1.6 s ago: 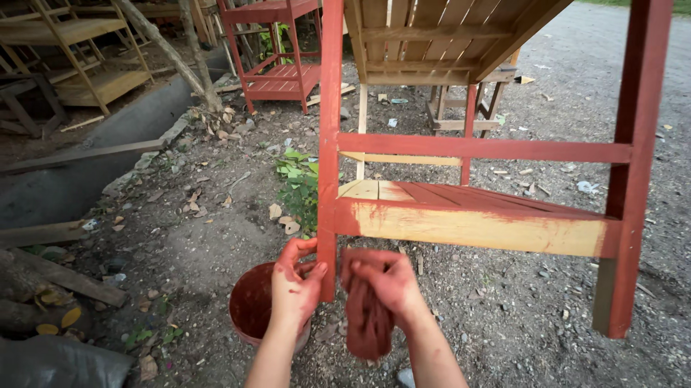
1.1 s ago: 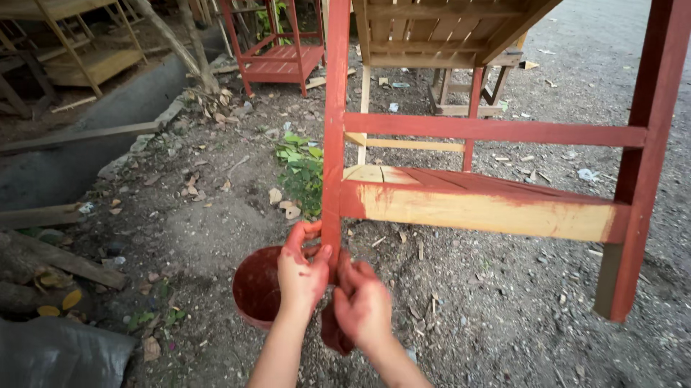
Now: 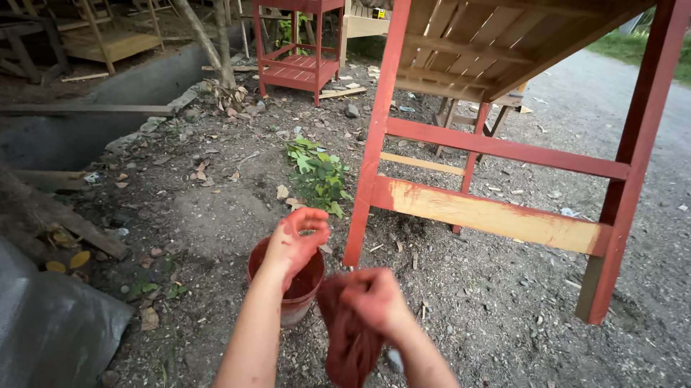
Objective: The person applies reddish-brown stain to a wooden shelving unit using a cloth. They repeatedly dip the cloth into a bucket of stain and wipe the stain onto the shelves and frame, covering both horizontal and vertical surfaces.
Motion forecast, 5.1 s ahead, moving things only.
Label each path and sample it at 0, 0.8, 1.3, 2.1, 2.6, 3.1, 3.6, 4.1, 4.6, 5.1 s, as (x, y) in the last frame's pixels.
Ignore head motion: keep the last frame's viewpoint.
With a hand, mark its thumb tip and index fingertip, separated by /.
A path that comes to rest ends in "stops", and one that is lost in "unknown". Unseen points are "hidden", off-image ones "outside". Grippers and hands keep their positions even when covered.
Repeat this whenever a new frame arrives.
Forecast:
red-stained cloth: (348, 336) (433, 203) (503, 219) (438, 197) (464, 202) (427, 196) (582, 263) (404, 199) (545, 237) (575, 313)
left hand: (326, 233)/(326, 219) (357, 208)/(359, 198) (362, 217)/(357, 198) (353, 218)/(352, 197) (353, 219)/(355, 195) (353, 215)/(354, 191) (443, 250)/(445, 211) (369, 230)/(373, 172) (423, 239)/(432, 192) (494, 258)/(505, 213)
right hand: (344, 295)/(341, 289) (368, 202)/(374, 175) (475, 239)/(472, 226) (420, 220)/(421, 202) (431, 217)/(437, 203) (408, 209)/(410, 194) (588, 240)/(600, 230) (377, 221)/(376, 207) (533, 237)/(541, 223) (572, 279)/(584, 272)

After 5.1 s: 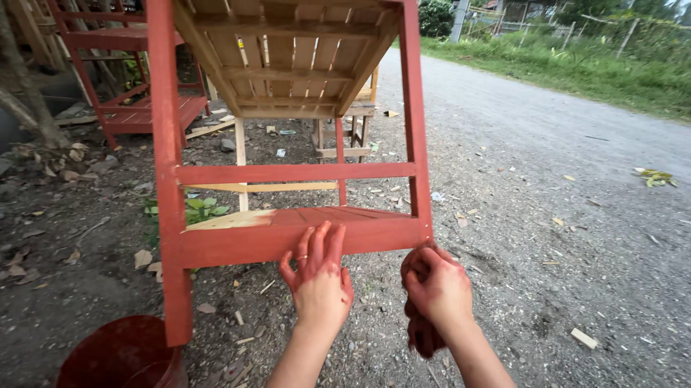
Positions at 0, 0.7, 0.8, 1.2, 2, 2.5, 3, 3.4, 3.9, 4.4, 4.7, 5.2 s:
red-stained cloth: (419, 302) (426, 308) (428, 305) (426, 260) outside (437, 359) (438, 373) (394, 318) (381, 314) (356, 313) (349, 312) (358, 323)
left hand: (342, 273)/(338, 229) (375, 261)/(372, 219) (375, 261)/(371, 220) (374, 259)/(371, 220) (391, 326)/(386, 328) (405, 322)/(406, 316) (405, 319)/(405, 313) (379, 289)/(377, 275) (345, 276)/(378, 274) (323, 273)/(321, 271) (319, 282)/(342, 274) (324, 298)/(320, 297)
right hand: (411, 271)/(418, 261) (423, 292)/(427, 277) (424, 279)/(431, 264) (420, 233)/(425, 228) (419, 336)/(419, 332) (441, 310)/(441, 307) (436, 318)/(434, 316) (394, 261)/(399, 264) (407, 287)/(408, 270) (378, 297)/(367, 296) (377, 287)/(348, 298) (391, 279)/(370, 285)

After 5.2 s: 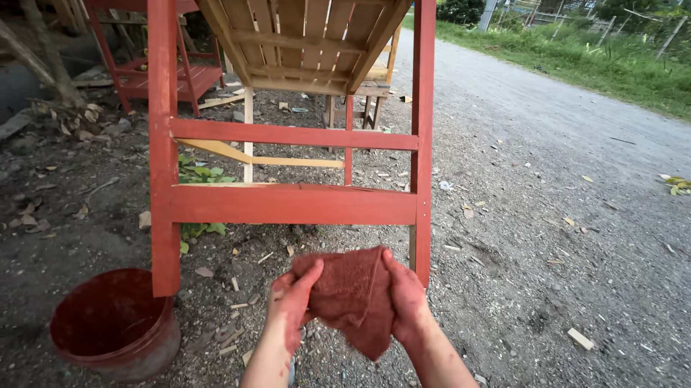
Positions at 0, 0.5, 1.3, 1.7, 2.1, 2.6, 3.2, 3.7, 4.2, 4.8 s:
red-stained cloth: (351, 294) (364, 305) (365, 316) (356, 311) (348, 299) (334, 282) (358, 286) (361, 286) (359, 275) (402, 260)
left hand: (319, 267)/(316, 267) (319, 272)/(368, 289) (323, 265)/(319, 273) (329, 271)/(363, 290) (325, 277)/(312, 271) (323, 260)/(307, 263) (330, 257)/(337, 260) (322, 261)/(362, 266) (321, 246)/(366, 253) (421, 250)/(395, 246)
right hand: (388, 254)/(367, 259) (386, 254)/(364, 258) (376, 254)/(359, 271) (364, 265)/(354, 268) (363, 267)/(360, 263) (372, 259)/(363, 263) (386, 250)/(365, 258) (392, 271)/(368, 267) (389, 270)/(375, 274) (426, 261)/(431, 240)

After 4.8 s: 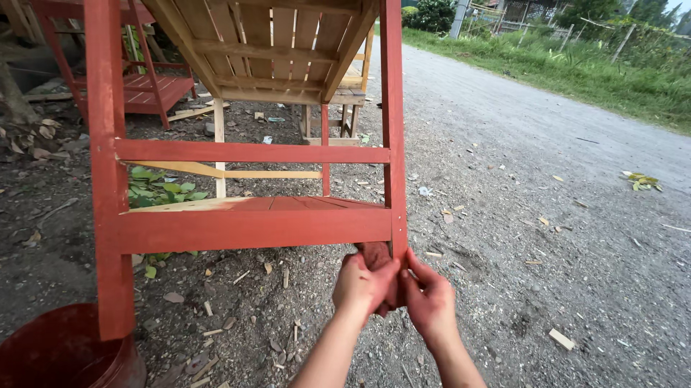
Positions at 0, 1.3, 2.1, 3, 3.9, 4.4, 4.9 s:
red-stained cloth: (380, 275) (378, 273) (381, 355) (365, 292) (412, 352) (448, 296) (452, 285)
left hand: (399, 264)/(373, 260) (384, 271)/(377, 270) (389, 336)/(381, 331) (374, 280)/(370, 288) (427, 343)/(414, 318) (413, 247)/(429, 255) (418, 248)/(408, 242)
right hand: (405, 274)/(410, 251) (412, 288)/(409, 257) (423, 291)/(410, 259) (441, 291)/(429, 264) (455, 288)/(449, 269) (466, 276)/(426, 268) (486, 269)/(441, 255)

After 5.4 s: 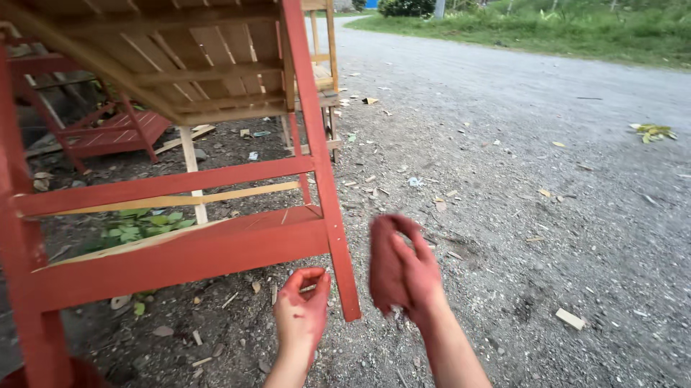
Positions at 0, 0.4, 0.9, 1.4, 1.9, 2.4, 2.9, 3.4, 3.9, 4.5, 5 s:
red-stained cloth: (389, 264) (350, 254) (350, 269) (348, 290) (359, 342) (363, 288) (376, 365) (388, 290) (348, 349) (144, 261) (123, 261)
left hand: (327, 276)/(325, 272) (330, 273)/(324, 266) (317, 278)/(310, 269) (317, 283)/(304, 277) (321, 293)/(297, 285) (329, 278)/(319, 265) (343, 270)/(325, 255) (346, 318)/(351, 316) (305, 312)/(311, 313) (104, 301)/(91, 285) (116, 304)/(83, 286)
right hand: (396, 239)/(397, 224) (348, 237)/(350, 214) (348, 252)/(344, 237) (341, 268)/(326, 265) (349, 318)/(337, 317) (354, 263)/(341, 263) (364, 336)/(356, 334) (380, 277)/(390, 256) (345, 358)/(352, 343) (142, 221)/(139, 211) (85, 256)/(131, 224)

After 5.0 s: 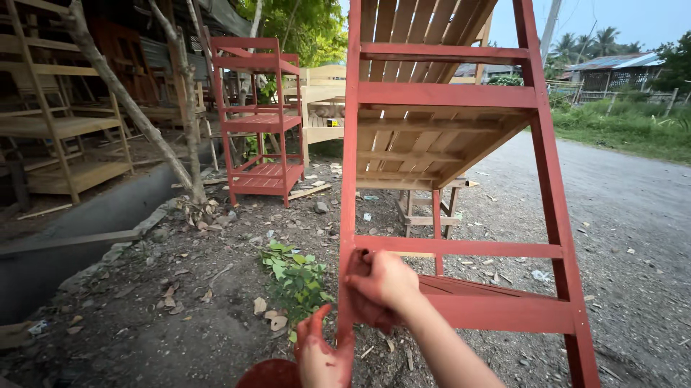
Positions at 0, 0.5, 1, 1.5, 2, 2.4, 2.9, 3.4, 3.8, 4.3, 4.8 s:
red-stained cloth: (365, 293) (356, 269) (384, 308) (361, 301) (380, 299) (341, 294) (350, 357) outside (363, 382) outside outside
left hand: (348, 328)/(324, 305) (348, 319)/(329, 307) (354, 334)/(328, 307) (353, 333)/(336, 307) (353, 338)/(333, 304) (325, 346)/(319, 310) (320, 343)/(324, 317) (318, 343)/(322, 321) (324, 360)/(328, 337) (313, 361)/(313, 336) (370, 345)/(371, 339)
right hand: (347, 282)/(368, 264) (349, 281)/(355, 264) (379, 274)/(378, 280) (359, 272)/(354, 269) (370, 278)/(365, 257) (349, 302)/(335, 263) (364, 387)/(341, 349) outside/(345, 386) (361, 348)/(361, 329) outside (398, 371)/(391, 354)

